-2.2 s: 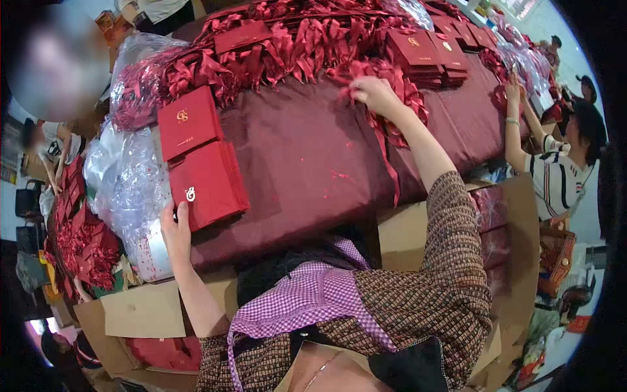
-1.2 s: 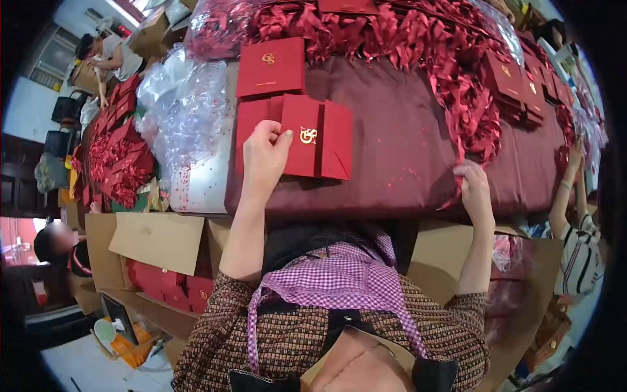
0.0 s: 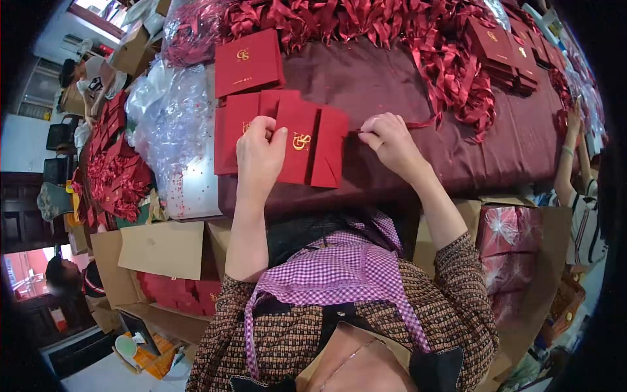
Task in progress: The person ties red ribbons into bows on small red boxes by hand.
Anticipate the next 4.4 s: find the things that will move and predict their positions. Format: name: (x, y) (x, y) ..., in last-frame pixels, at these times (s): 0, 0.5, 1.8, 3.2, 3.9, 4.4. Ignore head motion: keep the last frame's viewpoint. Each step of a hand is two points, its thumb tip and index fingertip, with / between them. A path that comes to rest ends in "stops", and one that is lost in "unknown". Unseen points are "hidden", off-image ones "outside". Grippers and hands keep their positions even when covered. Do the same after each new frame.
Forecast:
red paper gift bag with gold logo: (310, 143) (329, 152) (332, 160) (349, 170) (350, 157) (345, 149)
red satin ribbon: (416, 124) (412, 123) (410, 131) (402, 164) (332, 115) (348, 120)
left hand: (282, 129)/(273, 126) (305, 135)/(302, 124) (316, 142)/(313, 125) (320, 136)/(324, 133) (318, 148)/(313, 140) (316, 139)/(306, 136)
right hand: (364, 138)/(367, 133) (338, 134)/(340, 126) (333, 132)/(340, 130) (346, 122)/(338, 120) (360, 109)/(357, 107) (397, 140)/(386, 127)

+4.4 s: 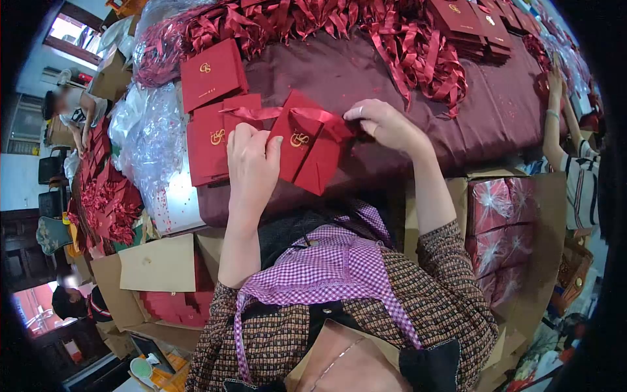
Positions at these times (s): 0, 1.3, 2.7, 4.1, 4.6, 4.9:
red paper gift bag with gold logo: (310, 143) (305, 116) (318, 115) (321, 125) (328, 170) (333, 195)
red satin ribbon: (309, 115) (298, 101) (310, 97) (316, 109) (298, 122) (290, 155)
left hand: (276, 138)/(266, 137) (285, 144)/(287, 126) (290, 148)/(289, 131) (292, 152)/(296, 139) (295, 158)/(298, 152) (256, 142)/(263, 145)
right hand: (363, 126)/(350, 116) (319, 146)/(322, 138) (313, 142)/(321, 140) (311, 153)/(320, 148) (309, 152)/(299, 137) (333, 181)/(341, 170)

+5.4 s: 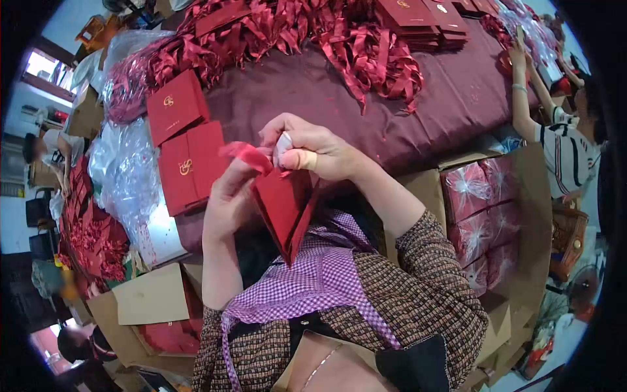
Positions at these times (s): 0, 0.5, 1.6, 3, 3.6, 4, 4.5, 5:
red paper gift bag with gold logo: (287, 206) (286, 173) (268, 172) (279, 175) (285, 184) (288, 182) (293, 173) (285, 167)
red satin ribbon: (247, 155) (228, 143) (225, 148) (235, 146) (240, 177) (244, 200) (246, 160) (249, 129)
red satin ribbon: hidden (348, 78) (314, 110) (321, 116) (284, 157) (248, 149) (261, 136) (294, 129)
left hand: (258, 179)/(261, 159) (243, 159)/(243, 153) (240, 160)/(238, 156) (248, 164)/(248, 149) (253, 161)/(253, 157) (194, 153)/(203, 154) (256, 178)/(251, 171) (245, 171)/(240, 171)
right hand: (282, 164)/(282, 165) (362, 102)/(353, 94) (259, 153)/(256, 144) (261, 148)/(267, 145) (262, 146)/(248, 141) (285, 142)/(282, 139) (272, 130)/(267, 127) (325, 117)/(319, 111)

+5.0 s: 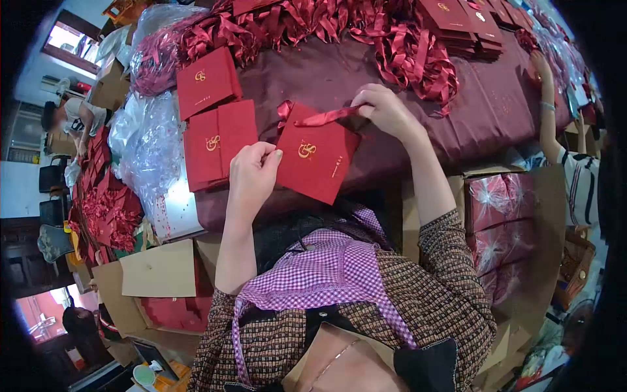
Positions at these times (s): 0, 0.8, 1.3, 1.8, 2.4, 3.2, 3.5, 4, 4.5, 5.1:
red paper gift bag with gold logo: (316, 154) (312, 124) (313, 123) (317, 120) (321, 120) (339, 176) (338, 206) (340, 218) (343, 205) (302, 159)
red satin ribbon: (284, 111) (271, 103) (272, 102) (275, 98) (281, 100) hidden hidden hidden (304, 150) hidden
red satin ribbon: (328, 117) (315, 108) (306, 107) (308, 106) (313, 105) (303, 121) (329, 200) (333, 207) (298, 149) (285, 120)
left hand: (276, 153)/(270, 152) (282, 147)/(285, 137) (282, 149)/(282, 138) (285, 148)/(284, 137) (291, 147)/(289, 138) (298, 169)/(300, 161) (306, 191)/(316, 185) (311, 186)/(308, 186) (257, 139)/(265, 138) (280, 144)/(285, 127)
right hand: (361, 109)/(355, 102) (327, 152)/(327, 143) (305, 150)/(309, 145) (305, 146)/(311, 142) (307, 147)/(309, 143) (322, 167)/(309, 143) (329, 191)/(332, 178) (332, 198)/(334, 190) (340, 169)/(346, 160) (322, 195)/(301, 124)

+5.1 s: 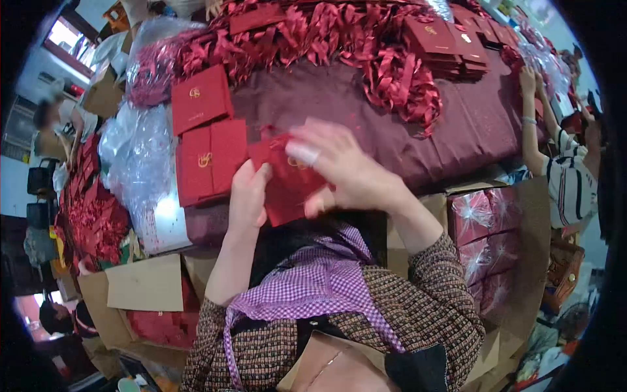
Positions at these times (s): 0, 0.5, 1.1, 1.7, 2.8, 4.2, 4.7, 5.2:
red paper gift bag with gold logo: (291, 178) (290, 96) (317, 80) stops
red paper gift bag with gold logo: (212, 160) (212, 160) (212, 160) (212, 160) (215, 158) (247, 169) (262, 184) (268, 184)
red satin ribbon: (274, 140) (291, 103) (313, 59) stops
red satin ribbon: hidden hidden hidden hidden (384, 108) (333, 168) (342, 169) (344, 172)
left hand: (271, 164)/(276, 148) (214, 154)/(220, 137) (177, 197)/(177, 186) (171, 201)/(168, 191) (194, 172)/(181, 168) (218, 177)/(215, 177) (237, 177)/(230, 170) (245, 170)/(243, 161)
right hand: (311, 213)/(293, 146) (322, 116)/(290, 97) (334, 58)/(333, 51) (314, 31)/(317, 25) (368, 79)/(367, 77) (301, 133)/(303, 127) (270, 172)/(268, 165) (265, 165)/(269, 159)

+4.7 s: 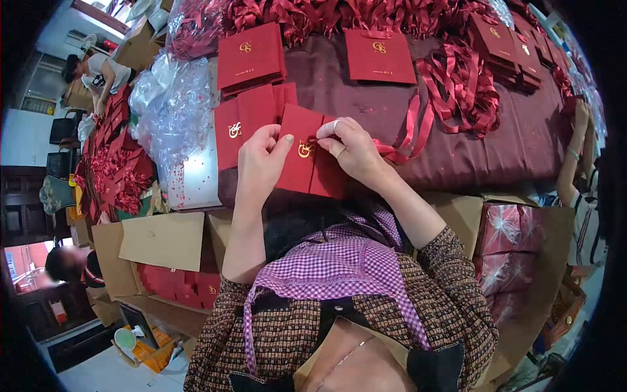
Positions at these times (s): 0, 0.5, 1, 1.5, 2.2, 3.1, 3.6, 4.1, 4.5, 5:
red paper gift bag with gold logo: (312, 153) (320, 154) (322, 156) (322, 157) (332, 163) (335, 146) (336, 150) (332, 163) (334, 159) (343, 172)
red satin ribbon: (400, 153) (403, 156) (404, 157) (404, 157) (414, 149) (415, 150) (411, 154) (416, 142) (417, 136) (427, 132)
left hand: (286, 141)/(278, 133) (297, 135)/(296, 125) (301, 139)/(298, 128) (302, 141)/(297, 127) (307, 141)/(304, 127) (305, 131)/(302, 121) (308, 134)/(306, 123) (313, 137)/(316, 125) (317, 143)/(318, 131) (315, 142)/(316, 143)
right hand: (323, 141)/(323, 134) (321, 133)/(327, 128) (320, 133)/(326, 128) (323, 132)/(327, 126) (328, 131)/(329, 127) (339, 129)/(341, 121) (328, 131)/(332, 126) (329, 130)/(331, 128) (335, 140)/(337, 130) (335, 138)/(328, 133)

